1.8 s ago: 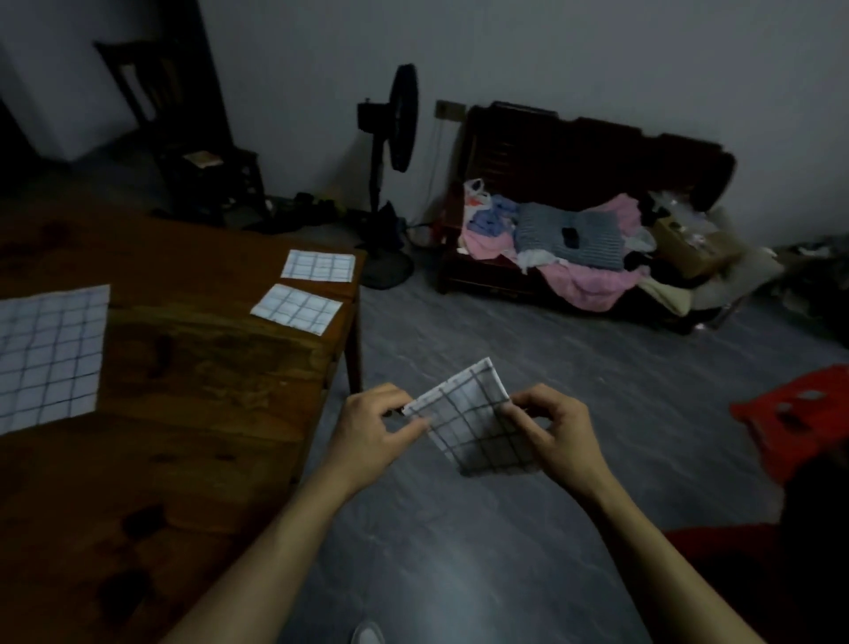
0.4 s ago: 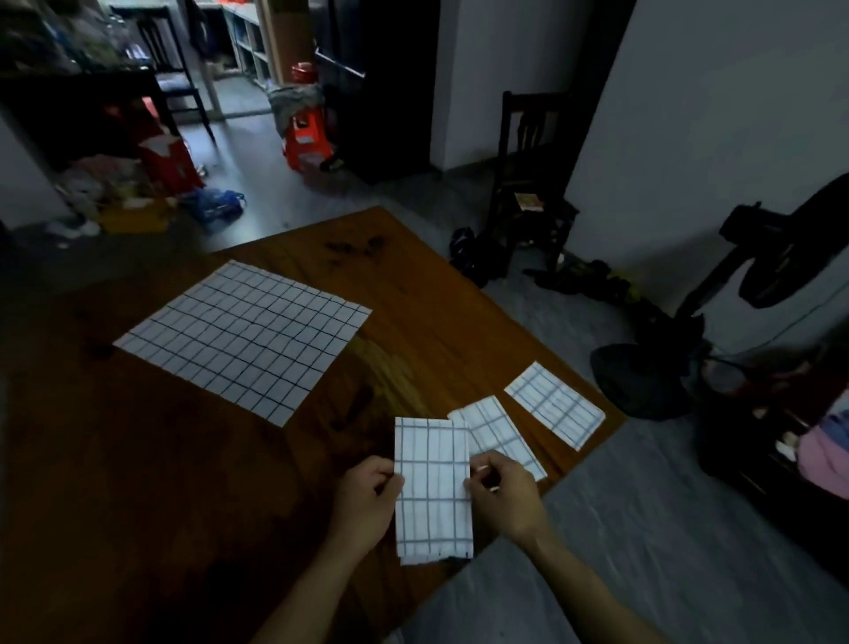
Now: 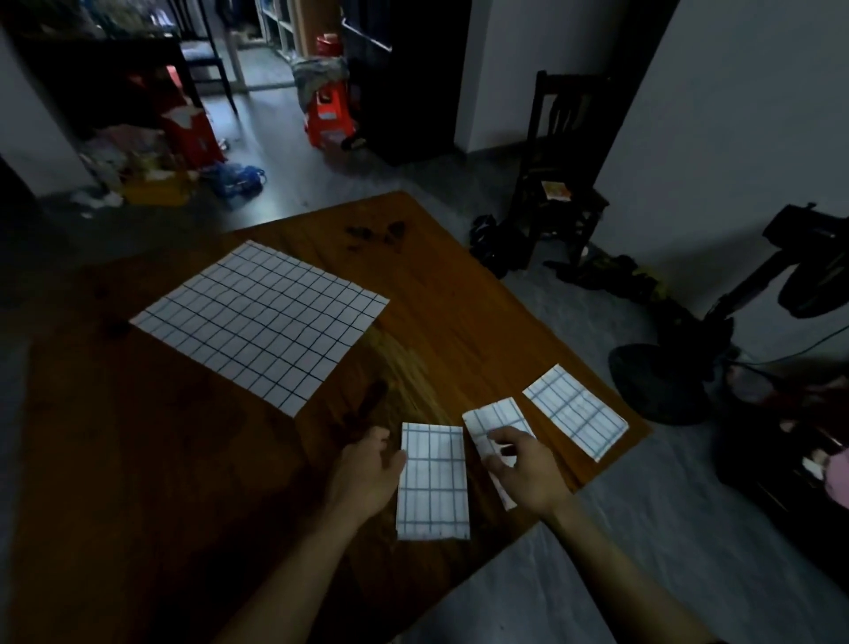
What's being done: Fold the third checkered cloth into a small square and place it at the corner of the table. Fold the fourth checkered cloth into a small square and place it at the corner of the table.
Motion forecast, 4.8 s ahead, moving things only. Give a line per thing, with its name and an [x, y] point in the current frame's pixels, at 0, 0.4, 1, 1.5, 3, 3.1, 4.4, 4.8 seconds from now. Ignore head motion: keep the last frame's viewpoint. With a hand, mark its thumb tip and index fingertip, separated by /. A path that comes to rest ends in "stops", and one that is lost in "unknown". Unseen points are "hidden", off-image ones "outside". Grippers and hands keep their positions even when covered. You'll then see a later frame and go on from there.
left hand: [404, 449]/[389, 426] [404, 491]/[382, 462] outside unknown
right hand: [486, 454]/[486, 431] [477, 459]/[473, 425] outside unknown

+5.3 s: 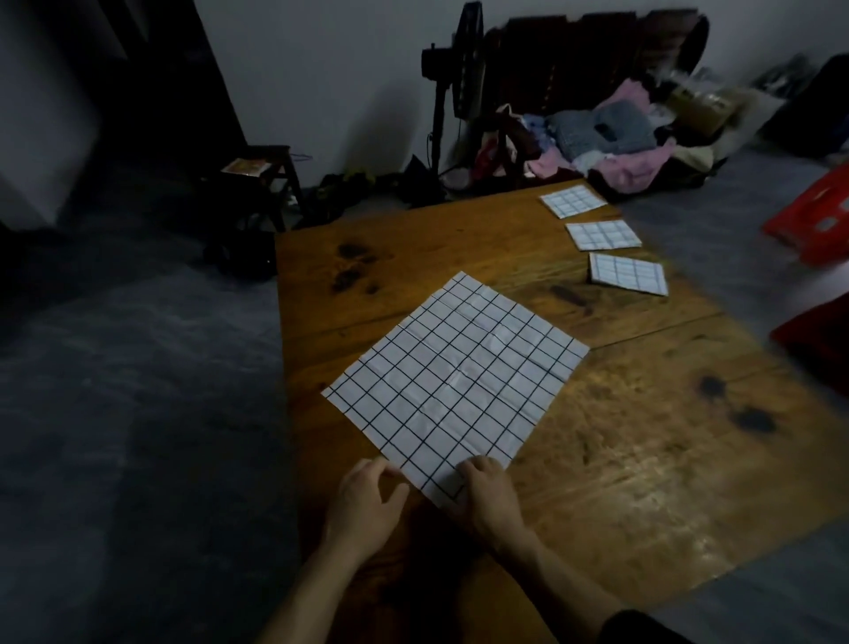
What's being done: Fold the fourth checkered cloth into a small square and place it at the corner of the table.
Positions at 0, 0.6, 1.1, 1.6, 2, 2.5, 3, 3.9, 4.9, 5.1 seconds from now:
white checkered cloth: [456, 382] [459, 376] [462, 408] [487, 479] [531, 518] [567, 558] [556, 529] [537, 512] [540, 495] [535, 495]
left hand: [407, 480]/[405, 466] [411, 479]/[407, 453] [353, 506]/[362, 457] [370, 550]/[376, 547] [431, 600]/[438, 602] [471, 599]/[476, 597] [487, 458]/[490, 461] [513, 545]/[514, 512] [503, 570]/[504, 529] [494, 594]/[500, 542]
right hand: [440, 496]/[452, 468] [465, 466]/[461, 467] [500, 505]/[498, 503] [573, 599]/[573, 613] outside outside [715, 506]/[705, 511] [663, 571]/[668, 568] [673, 565]/[680, 553] [610, 552]/[607, 521]

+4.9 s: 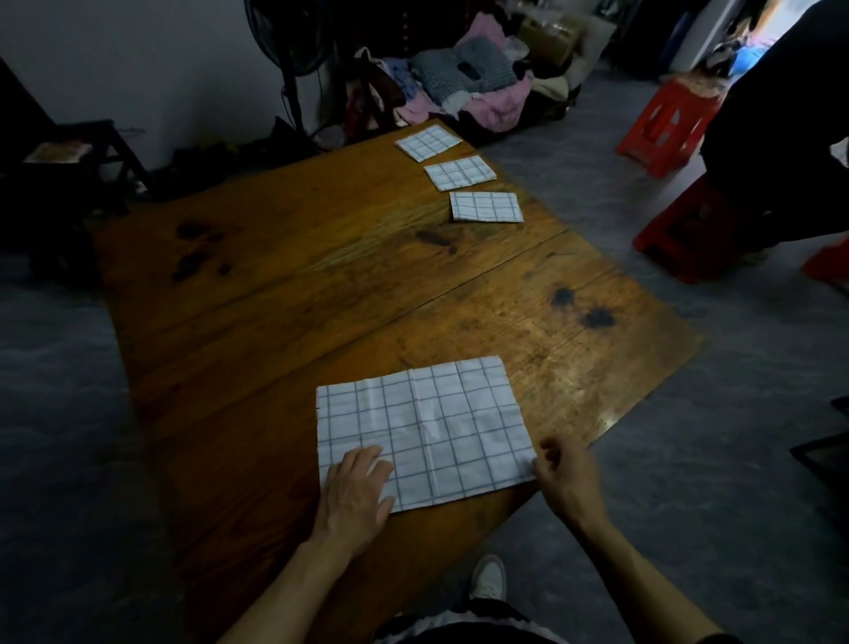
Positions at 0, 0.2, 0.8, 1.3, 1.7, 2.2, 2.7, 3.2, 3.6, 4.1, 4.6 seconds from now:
white checkered cloth: [423, 433] [417, 434] [433, 426] [476, 393] [503, 410] [543, 434] [497, 453] [424, 405] [427, 419] [432, 431] [432, 431]
left hand: [393, 512]/[389, 475] [385, 536]/[386, 488] [364, 497]/[364, 489] [457, 434]/[453, 430] [427, 415]/[430, 407] [475, 461]/[482, 457] [427, 421]/[422, 418] [358, 328]/[355, 326] [377, 370]/[377, 368] [417, 411]/[403, 422] [422, 419]/[403, 377]
right hand: [534, 459]/[540, 447] [481, 465]/[478, 439] [449, 469]/[453, 434] [476, 429]/[472, 428] [550, 408]/[552, 410] [608, 416]/[600, 409] [559, 372]/[551, 365] [474, 316]/[466, 309] [474, 341]/[470, 338] [494, 389]/[474, 383] [453, 398]/[439, 364]

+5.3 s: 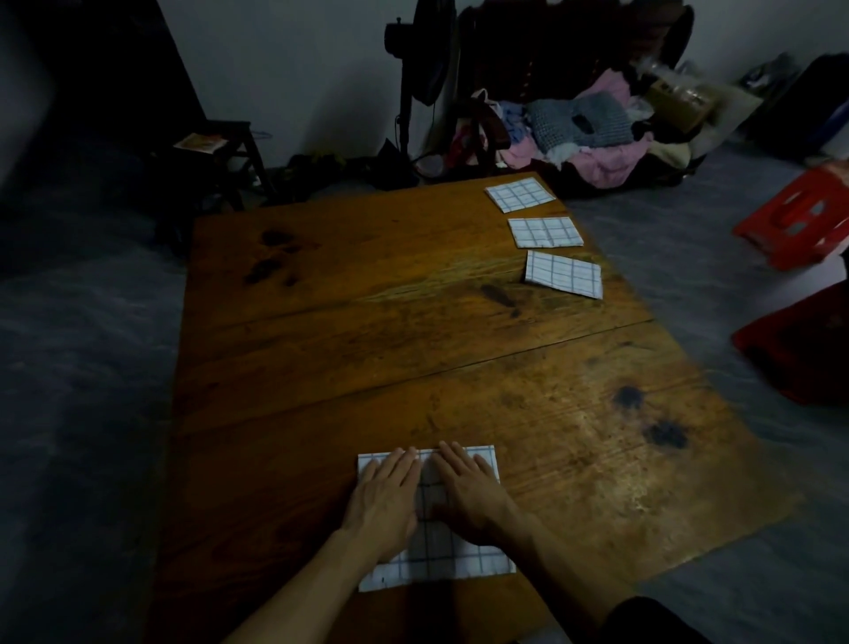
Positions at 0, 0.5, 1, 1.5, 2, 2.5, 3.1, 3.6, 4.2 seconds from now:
white checkered cloth: [431, 515] [433, 517] [429, 535] [425, 536] [426, 523] [426, 495] [433, 512] [432, 524] [432, 522]
left hand: [420, 504]/[420, 448] [405, 486]/[398, 445] [396, 499]/[394, 464] [391, 476]/[390, 476] [416, 452]/[419, 448] [401, 462]/[389, 451] [389, 485]/[386, 465] [354, 471]/[366, 462] [410, 529]/[417, 494]
right hand: [428, 501]/[434, 444] [473, 490]/[471, 446] [479, 491]/[480, 458] [480, 492]/[481, 479] [446, 456]/[448, 453] [488, 449]/[488, 453] [480, 458]/[472, 456] [459, 499]/[463, 505] [449, 531]/[439, 487]

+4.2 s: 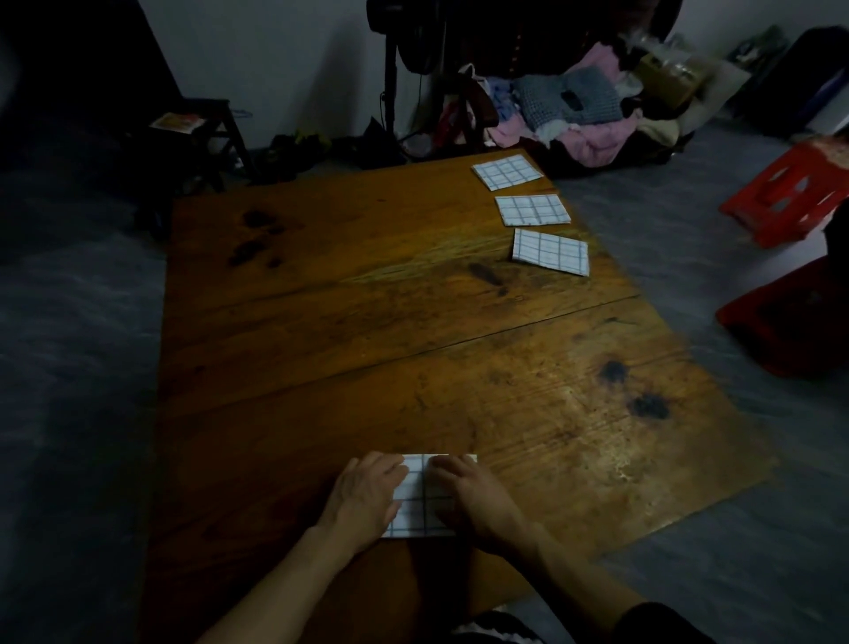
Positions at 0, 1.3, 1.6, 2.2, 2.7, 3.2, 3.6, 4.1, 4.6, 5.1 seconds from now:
white checkered cloth: [421, 495] [441, 504] [528, 473] [802, 578] outside outside outside outside [772, 237] [664, 259]
left hand: [399, 503]/[406, 469] [419, 455]/[422, 450] [501, 446]/[504, 440] [798, 534]/[786, 537] outside outside outside outside [768, 233]/[765, 226] [652, 259]/[650, 257]
right hand: [437, 503]/[428, 462] [490, 492]/[486, 481] [574, 481]/[575, 484] outside outside outside outside outside [790, 212]/[790, 215] [670, 238]/[664, 230]

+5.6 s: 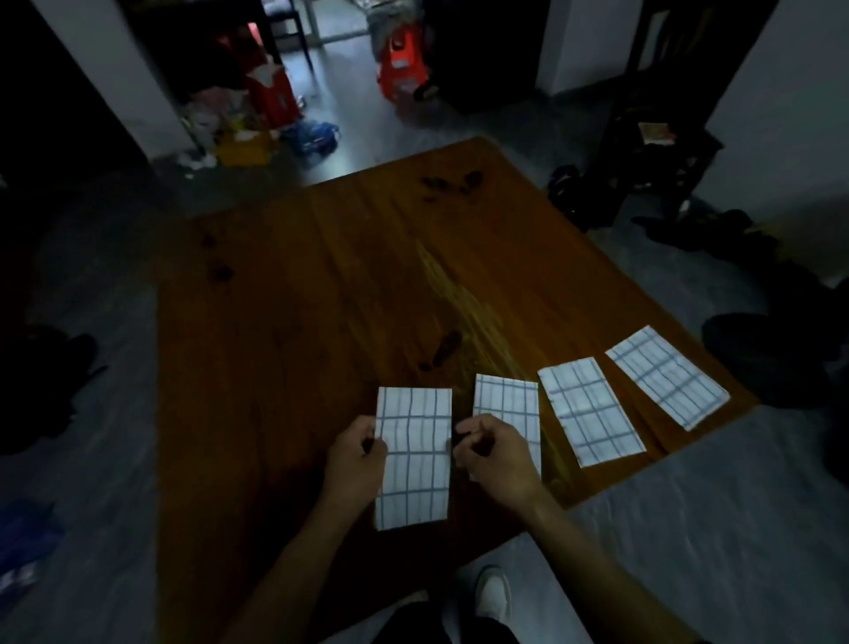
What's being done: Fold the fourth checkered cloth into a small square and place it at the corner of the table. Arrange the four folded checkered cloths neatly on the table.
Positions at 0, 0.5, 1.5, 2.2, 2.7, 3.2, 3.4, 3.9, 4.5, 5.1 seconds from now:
white checkered cloth: [508, 414] [508, 414] [497, 424] [497, 425] [498, 423] [501, 419] [500, 423] [489, 430] [486, 435] [485, 435]
left hand: [382, 439]/[390, 427] [384, 437]/[376, 418] [422, 490]/[416, 432] [418, 483]/[400, 424] [423, 464]/[409, 422] [504, 479]/[486, 442] [514, 503]/[491, 465] [505, 494]/[481, 456] [501, 517]/[478, 476] [455, 524]/[432, 481]
right hand: [460, 450]/[457, 433] [474, 438]/[471, 431] [484, 472]/[487, 411] [448, 544]/[442, 474] [462, 481]/[463, 439] [527, 483]/[525, 427] [535, 485]/[526, 431] [522, 467]/[510, 410] [520, 473]/[508, 426] [516, 482]/[496, 446]

